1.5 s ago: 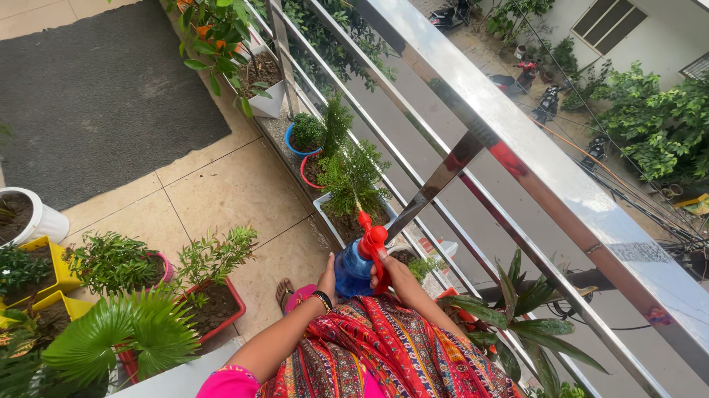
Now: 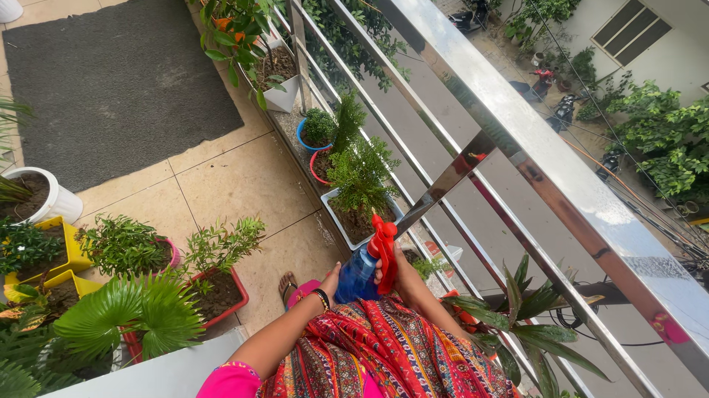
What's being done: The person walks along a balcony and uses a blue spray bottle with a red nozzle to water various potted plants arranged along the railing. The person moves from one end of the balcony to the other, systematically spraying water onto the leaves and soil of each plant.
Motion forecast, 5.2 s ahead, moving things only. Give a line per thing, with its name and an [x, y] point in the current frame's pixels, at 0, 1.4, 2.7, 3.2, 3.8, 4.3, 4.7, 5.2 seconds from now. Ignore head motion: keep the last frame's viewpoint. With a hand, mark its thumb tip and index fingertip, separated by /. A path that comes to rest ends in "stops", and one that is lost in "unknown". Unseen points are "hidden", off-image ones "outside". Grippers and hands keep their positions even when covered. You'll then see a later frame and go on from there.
blue spray bottle with red nozzle: [364, 268] [357, 276] [376, 280] [362, 285] [358, 283] [346, 268] [318, 230] [300, 211]
left hand: [339, 259]/[358, 272] [332, 270]/[352, 281] [352, 271]/[368, 284] [337, 279]/[356, 289] [337, 276]/[361, 288] [324, 256]/[342, 273] [293, 222]/[307, 237] [278, 205]/[295, 217]
right hand: [399, 245]/[379, 267] [387, 248]/[372, 272] [413, 259]/[394, 281] [392, 259]/[377, 282] [390, 261]/[375, 280] [376, 247]/[359, 266] [346, 211]/[327, 227] [324, 194]/[305, 209]

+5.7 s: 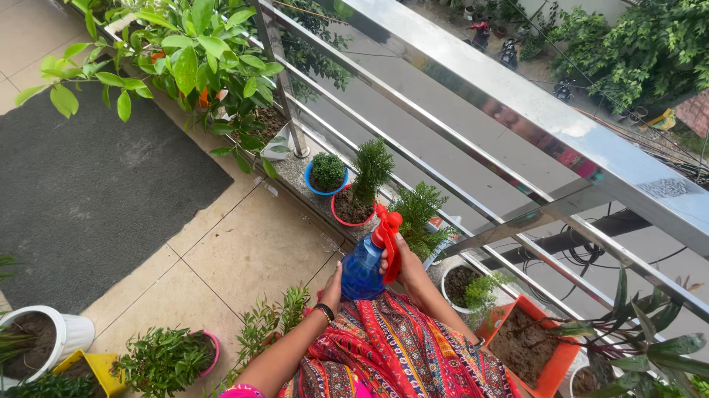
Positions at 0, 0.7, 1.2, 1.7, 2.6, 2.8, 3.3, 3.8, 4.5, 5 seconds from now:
blue spray bottle with red nozzle: [369, 261] [370, 260] [369, 258] [366, 258] [367, 256] [366, 257] [375, 261] [385, 267] [351, 252] [317, 245]
left hand: [338, 262]/[350, 266] [346, 258]/[362, 265] [347, 253]/[365, 263] [343, 252]/[357, 261] [343, 252]/[355, 260] [343, 252]/[358, 260] [348, 257]/[356, 266] [357, 261]/[367, 270] [328, 245]/[345, 256] [298, 240]/[318, 251]
right hand: [401, 237]/[384, 258] [399, 233]/[384, 258] [396, 234]/[380, 257] [394, 237]/[378, 256] [393, 237]/[379, 256] [393, 237]/[380, 256] [409, 239]/[390, 263] [417, 247]/[402, 270] [375, 235]/[361, 253] [339, 222]/[323, 242]

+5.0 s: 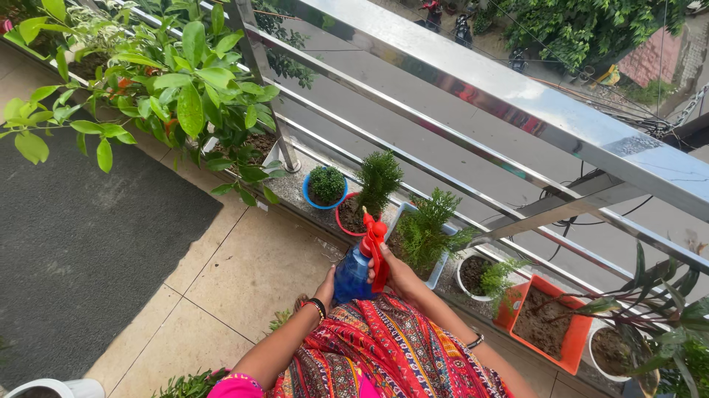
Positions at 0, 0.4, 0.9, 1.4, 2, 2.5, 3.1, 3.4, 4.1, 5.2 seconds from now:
blue spray bottle with red nozzle: [359, 268] [345, 267] [337, 268] [336, 267] [337, 249] [366, 284] [320, 265] [291, 249] [216, 170] [107, 191]
left hand: [334, 263]/[354, 270] [320, 270]/[345, 276] [312, 268]/[332, 276] [311, 267]/[325, 280] [294, 247]/[320, 250] [320, 282]/[355, 274] [272, 263]/[305, 253] [249, 247]/[282, 244] [195, 175]/[224, 177] [137, 178]/[162, 196]
right hand: [387, 244]/[371, 266] [367, 230]/[357, 250] [363, 223]/[351, 240] [368, 228]/[353, 246] [387, 237]/[362, 263] [420, 278]/[389, 302] [357, 277]/[318, 295] [298, 251]/[280, 275] [194, 154]/[180, 176] [19, 187]/[19, 199]

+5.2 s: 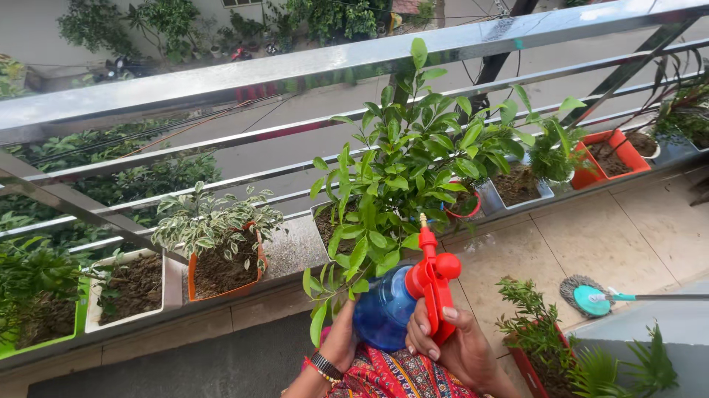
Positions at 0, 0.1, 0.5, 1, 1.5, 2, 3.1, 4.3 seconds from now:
blue spray bottle with red nozzle: [400, 298] [403, 306] [410, 352] outside outside outside outside outside
left hand: [354, 294]/[374, 292] [360, 297]/[382, 297] [361, 328]/[378, 322] [341, 389]/[364, 383] [299, 386]/[320, 384] [254, 386]/[276, 387] [236, 395]/outside [247, 390]/[272, 394]
right hand: [450, 307]/[432, 329] [450, 318]/[435, 340] [463, 395]/outside outside outside outside outside outside

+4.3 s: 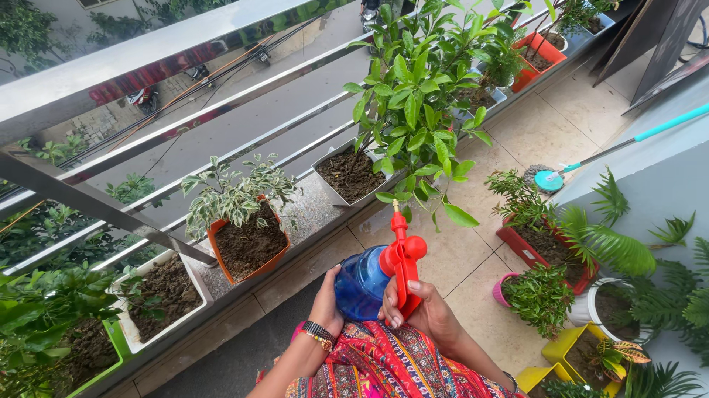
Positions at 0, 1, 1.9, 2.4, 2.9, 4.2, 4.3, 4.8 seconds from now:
blue spray bottle with red nozzle: [376, 277] [331, 272] [241, 310] [236, 289] [245, 272] [202, 285] [199, 283] [179, 271]
left hand: [338, 265]/[354, 268] [297, 267]/[313, 268] [221, 327]/[241, 314] [225, 314]/[241, 301] [234, 304]/[248, 290] [192, 315]/[218, 299] [190, 314]/[212, 299] [167, 303]/[187, 285]
right hand: [411, 281]/[398, 301] [358, 262]/[344, 285] [238, 274]/[237, 296] [221, 248]/[222, 267] [229, 231]/[232, 249] [190, 257]/[202, 273] [182, 255]/[196, 272] [159, 238]/[179, 258]

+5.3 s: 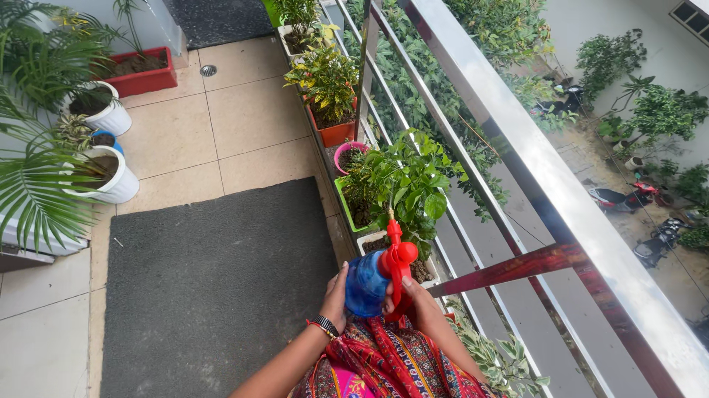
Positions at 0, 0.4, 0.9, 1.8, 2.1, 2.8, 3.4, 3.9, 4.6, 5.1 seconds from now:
blue spray bottle with red nozzle: [377, 280] [381, 282] [379, 287] [388, 307] [385, 318] [383, 320] [393, 321] [393, 321] [358, 274] [313, 247]
left hand: [344, 263]/[360, 268] [353, 266]/[364, 276] [350, 269]/[368, 280] [361, 292]/[384, 303] [359, 306]/[381, 314] [358, 309]/[385, 319] [363, 311]/[386, 318] [362, 312]/[383, 319] [326, 266]/[334, 267] [287, 239]/[300, 245]
right hand: [408, 278]/[389, 291] [414, 269]/[396, 285] [413, 276]/[394, 290] [428, 290]/[411, 306] [426, 297]/[409, 311] [415, 305]/[400, 322] [433, 301]/[417, 317] [433, 302]/[416, 317] [390, 272]/[371, 285] [343, 241]/[323, 250]

